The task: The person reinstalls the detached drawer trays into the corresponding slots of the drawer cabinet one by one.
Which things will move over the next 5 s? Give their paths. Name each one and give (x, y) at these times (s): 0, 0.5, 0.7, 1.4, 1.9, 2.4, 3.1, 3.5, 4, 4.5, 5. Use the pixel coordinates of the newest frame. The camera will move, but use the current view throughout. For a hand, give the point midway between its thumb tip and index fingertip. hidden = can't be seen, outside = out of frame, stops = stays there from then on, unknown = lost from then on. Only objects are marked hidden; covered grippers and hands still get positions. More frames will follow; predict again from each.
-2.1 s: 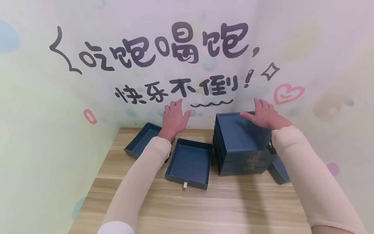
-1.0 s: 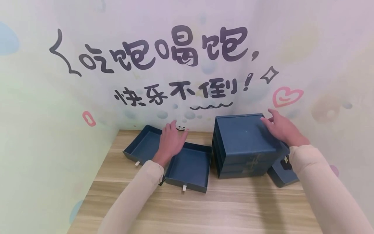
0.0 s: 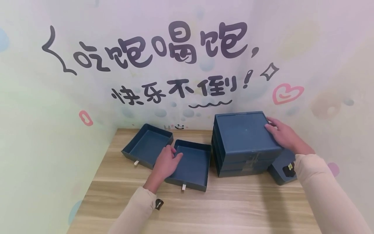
left hand: (178, 153) (179, 165) (179, 171) (181, 191) (185, 190) (184, 189) (181, 185) (177, 182) (175, 178) (173, 174) (173, 173)

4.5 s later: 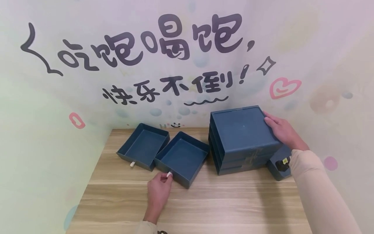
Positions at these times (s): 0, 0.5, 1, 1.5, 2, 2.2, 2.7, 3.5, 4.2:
blue drawer tray with white pull tab: (182, 159) (186, 159) (186, 159) (189, 160) (192, 161) (193, 161) (194, 162) (196, 161) (198, 159)
left hand: (170, 175) (170, 174) (170, 173) (170, 173) (171, 171) (172, 170) (172, 169) (173, 166) (176, 165)

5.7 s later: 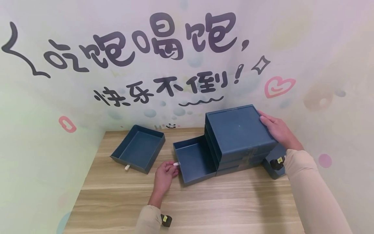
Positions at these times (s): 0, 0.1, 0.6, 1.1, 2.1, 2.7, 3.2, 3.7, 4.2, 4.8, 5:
blue drawer tray with white pull tab: (195, 160) (196, 160) (197, 159) (197, 159) (199, 158) (201, 158) (202, 157) stops
left hand: (174, 165) (174, 164) (177, 162) (178, 161) (183, 159) (186, 158) (190, 158) (191, 157) (192, 157) stops

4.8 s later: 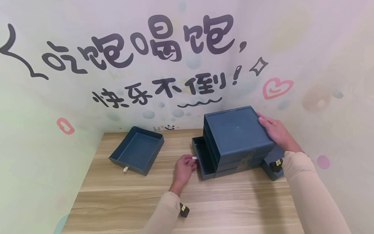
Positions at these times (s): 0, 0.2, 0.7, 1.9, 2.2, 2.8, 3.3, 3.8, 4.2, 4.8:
left hand: (193, 158) (194, 158) (196, 157) (200, 157) (201, 157) (203, 157) (204, 158) (204, 157) (199, 156) (191, 158)

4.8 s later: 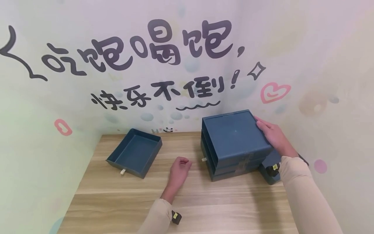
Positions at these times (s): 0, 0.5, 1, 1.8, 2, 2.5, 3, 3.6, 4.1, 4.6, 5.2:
left hand: (189, 161) (170, 155) (154, 153) (122, 164) (117, 166) (116, 171) (120, 172) stops

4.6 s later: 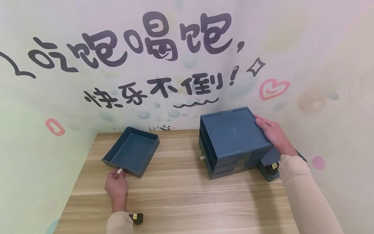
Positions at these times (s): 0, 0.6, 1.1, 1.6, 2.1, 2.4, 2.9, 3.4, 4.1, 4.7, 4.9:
blue drawer tray with white pull tab: (131, 151) (131, 151) (131, 152) (131, 152) (131, 152) (131, 152) (131, 152) (134, 149) (140, 145) (147, 145) (148, 144)
left hand: (119, 171) (119, 171) (120, 171) (119, 171) (118, 171) (117, 171) (117, 170) (119, 167) (121, 163) (126, 161) (127, 160)

